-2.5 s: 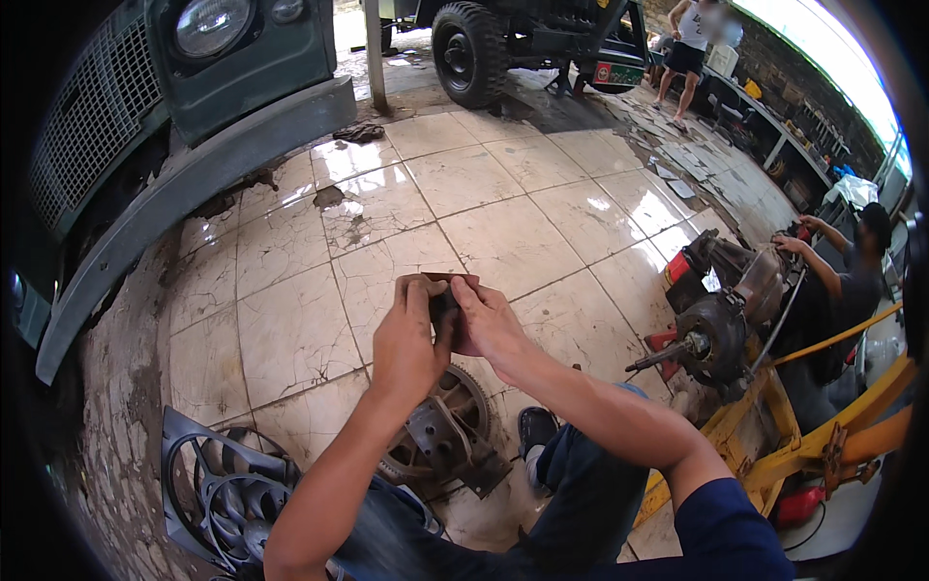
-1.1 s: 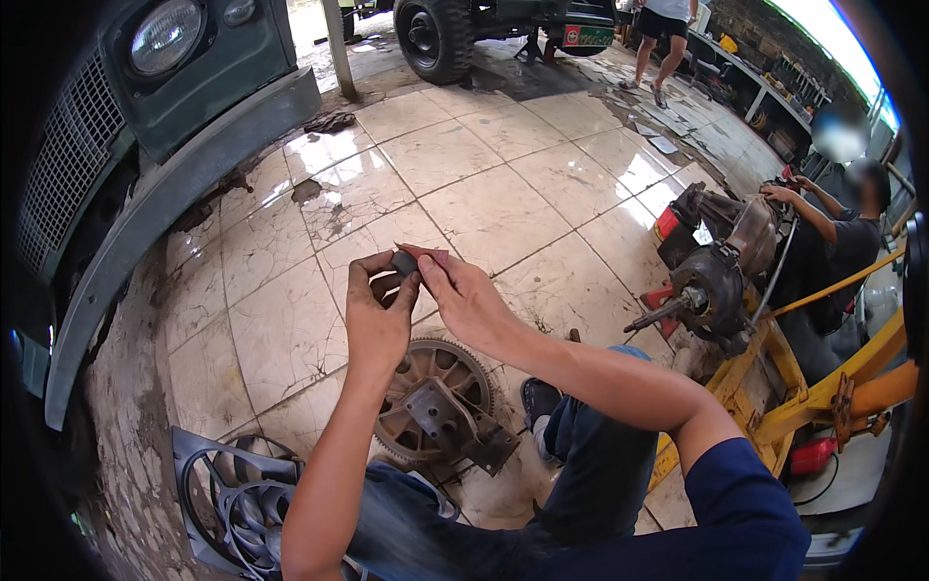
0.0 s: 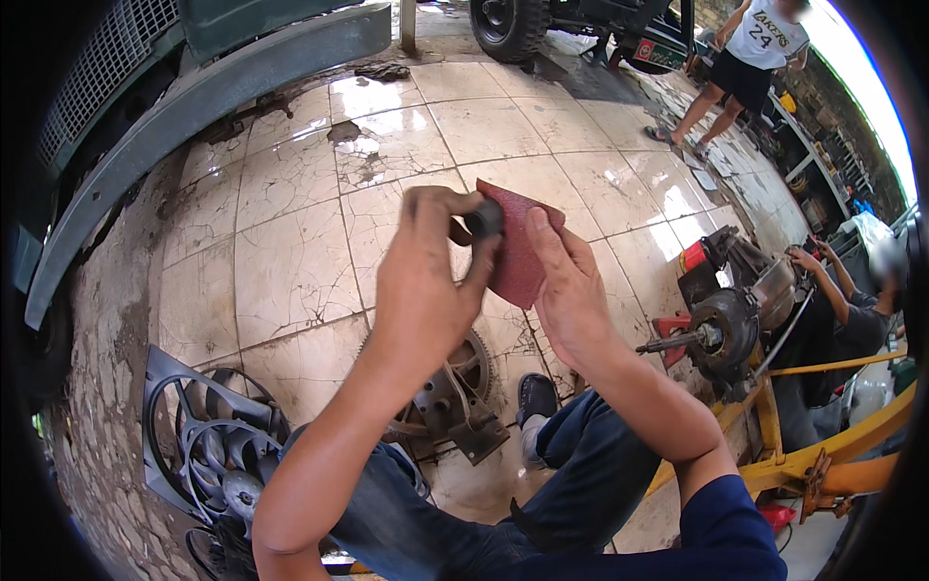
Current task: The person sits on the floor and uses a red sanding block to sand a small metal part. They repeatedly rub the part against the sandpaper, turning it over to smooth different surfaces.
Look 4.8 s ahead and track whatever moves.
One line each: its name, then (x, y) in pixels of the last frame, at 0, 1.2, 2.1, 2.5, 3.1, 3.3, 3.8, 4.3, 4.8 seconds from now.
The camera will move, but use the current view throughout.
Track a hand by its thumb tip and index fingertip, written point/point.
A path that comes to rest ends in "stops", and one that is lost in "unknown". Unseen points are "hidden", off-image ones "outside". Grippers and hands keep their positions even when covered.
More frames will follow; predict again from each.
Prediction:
small dark metal bushing: (485, 219) (506, 225) (455, 207) (483, 210) (460, 216) (470, 224) (458, 226) (462, 233) (466, 230)
red sandpaper piece: (518, 241) (530, 224) (529, 225) (544, 222) (499, 228) (503, 229) (481, 220) (480, 241) (493, 255)
left hand: (486, 248)/(471, 208) (502, 249)/(481, 211) (462, 230)/(441, 197) (484, 242)/(464, 188) (470, 248)/(455, 207) (467, 248)/(457, 210) (449, 246)/(438, 214) (461, 251)/(447, 220) (466, 239)/(452, 206)
right hand: (538, 211)/(495, 210) (538, 214)/(498, 195) (575, 194)/(522, 197) (546, 231)/(524, 179) (505, 232)/(479, 212) (505, 225)/(474, 211) (482, 215)/(445, 222) (486, 214)/(450, 216) (493, 211)/(462, 225)

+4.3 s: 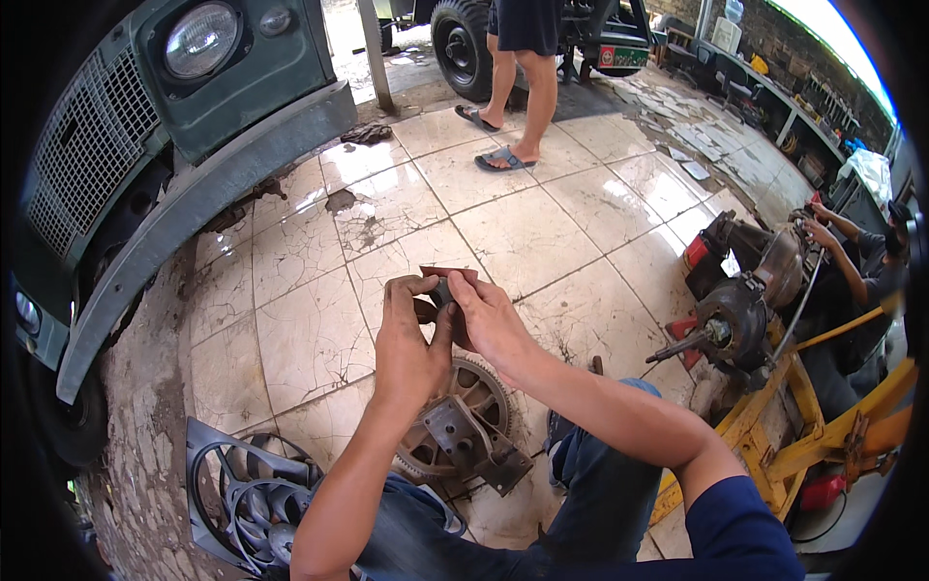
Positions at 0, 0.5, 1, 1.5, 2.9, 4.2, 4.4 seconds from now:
small dark metal bushing: (440, 292) (441, 289) (443, 296) (439, 278) (422, 310) (422, 308) (421, 301)
red sandpaper piece: (456, 296) (470, 306) (470, 304) (458, 285) (471, 306) (450, 305) (451, 303)
left hand: (441, 307)/(424, 283) (443, 297)/(424, 271) (438, 299)/(421, 276) (437, 294)/(416, 269) (426, 334)/(399, 284) (439, 325)/(420, 291) (432, 310)/(409, 288)
right hand: (454, 273)/(428, 278) (460, 268)/(441, 283) (460, 270)/(443, 285) (453, 264)/(427, 263) (465, 317)/(445, 283) (461, 310)/(441, 290) (458, 304)/(437, 284)

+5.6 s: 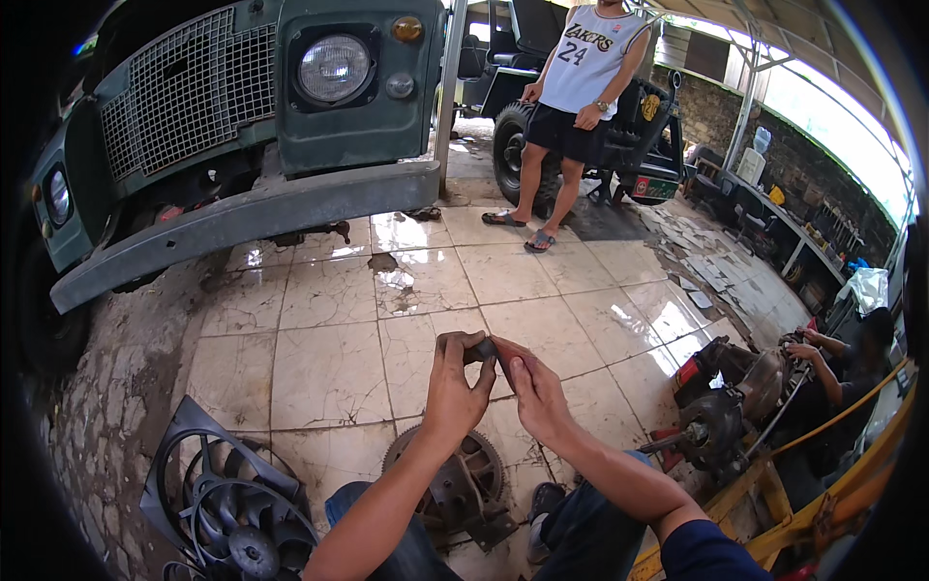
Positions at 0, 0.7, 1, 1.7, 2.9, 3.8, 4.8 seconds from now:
small dark metal bushing: (483, 349) (483, 355) (482, 360) (489, 368) (495, 375) (489, 358) (497, 366)
red sandpaper piece: (505, 360) (505, 373) (502, 378) (508, 379) (511, 390) (510, 380) (511, 378)
left hand: (492, 364)/(483, 339) (490, 373)/(483, 343) (488, 377)/(480, 350) (504, 382)/(490, 358) stops
right hand: (514, 360)/(499, 345) (507, 359)/(491, 360) (503, 362)/(484, 368) (505, 360)/(489, 370) (513, 360)/(494, 369) (513, 354)/(494, 362) (515, 350)/(491, 355)

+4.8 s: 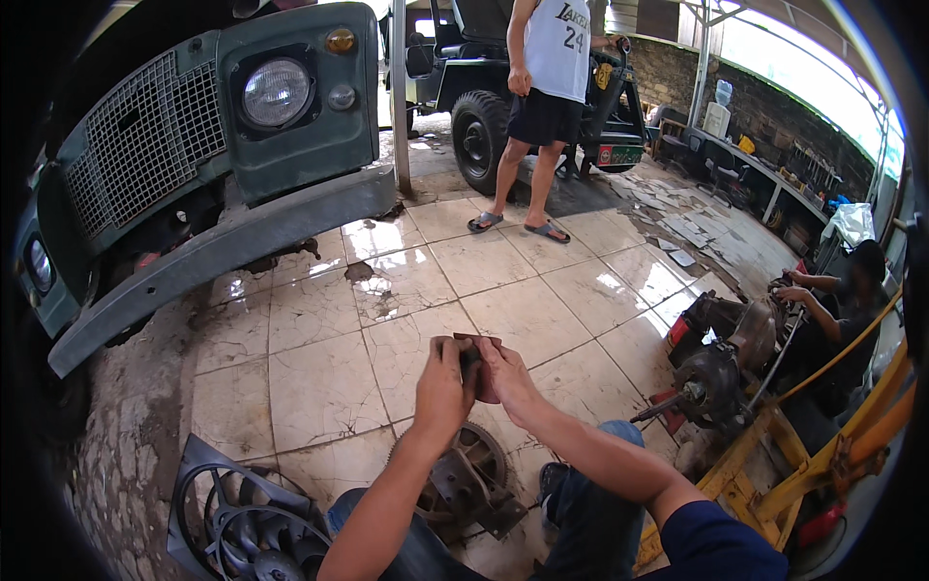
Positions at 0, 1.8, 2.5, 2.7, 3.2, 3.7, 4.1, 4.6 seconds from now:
small dark metal bushing: (469, 356) (455, 357) (441, 349) (450, 350) (450, 350) (455, 351) (464, 343) (455, 343)
red sandpaper piece: (485, 366) (477, 368) (469, 360) (475, 368) (476, 372) (479, 365) (491, 361) (494, 343)
left hand: (473, 366)/(462, 345) (468, 367)/(446, 352) (450, 354)/(432, 343) (459, 361)/(442, 344) (456, 362)/(441, 343) (463, 362)/(448, 345) (468, 353)/(456, 334) (455, 356)/(446, 326)
right hand: (484, 338)/(462, 346) (487, 352)/(463, 345) (476, 356)/(462, 340) (476, 356)/(461, 353) (479, 353)/(461, 362) (479, 353)/(464, 349) (494, 347)/(478, 346) (501, 339)/(480, 322)

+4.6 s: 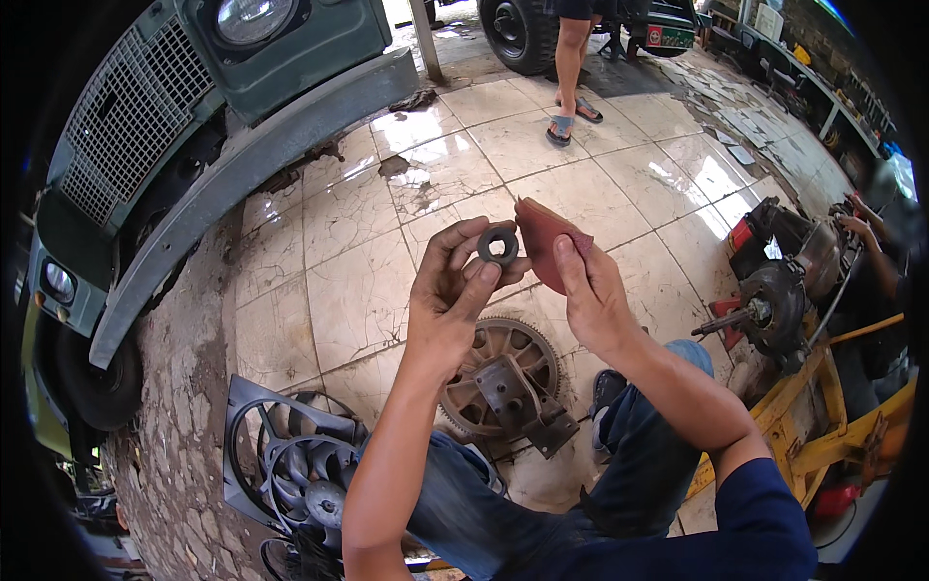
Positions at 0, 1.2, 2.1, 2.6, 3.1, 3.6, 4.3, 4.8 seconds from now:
small dark metal bushing: (498, 245) (506, 262) (504, 252) (499, 249) (507, 254) (499, 237) (482, 231) (483, 236)
red sandpaper piece: (549, 244) (531, 262) (536, 275) (532, 273) (534, 271) (518, 230) (508, 240) (511, 240)
left hand: (498, 264)/(485, 224) (512, 283)/(496, 255) (518, 274)/(502, 247) (507, 260)/(489, 239) (515, 269)/(497, 244) (509, 252)/(485, 224) (493, 252)/(476, 226) (490, 251)/(474, 228)
right hand: (559, 239)/(530, 216) (530, 256)/(505, 248) (537, 245)/(514, 254) (529, 244)/(511, 254) (533, 244)/(508, 242) (522, 235)/(501, 214) (515, 213)/(478, 217) (524, 210)/(482, 217)

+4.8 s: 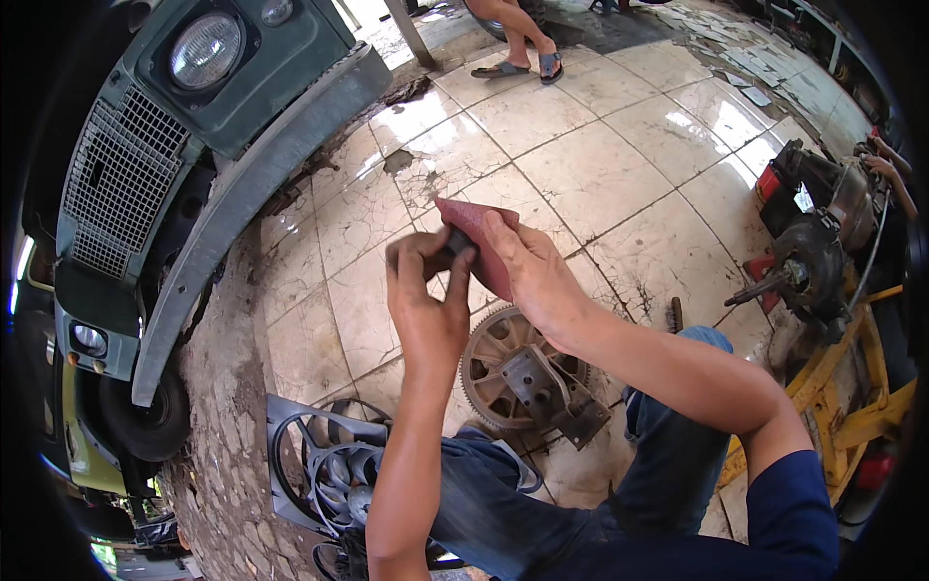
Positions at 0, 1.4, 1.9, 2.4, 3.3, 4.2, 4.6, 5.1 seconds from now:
small dark metal bushing: (459, 241) (452, 310) (436, 298) (435, 306) (463, 296) (460, 285) (473, 280) (490, 287)
red sandpaper piece: (485, 244) (482, 266) (472, 282) (479, 281) (519, 204) (535, 206) (514, 244) (497, 258)
left hand: (470, 256)/(446, 235) (489, 284)/(487, 267) (466, 283)/(473, 265) (467, 291)/(468, 260) (482, 285)/(490, 266) (466, 278)/(473, 248) (481, 294)/(456, 257) (498, 298)/(479, 280)
right hand: (491, 210)/(452, 222) (539, 168)/(540, 115) (500, 268)/(489, 211) (533, 200)/(523, 183) (527, 211)/(513, 180) (552, 202)/(536, 159) (531, 251)/(503, 203) (504, 275)/(477, 243)

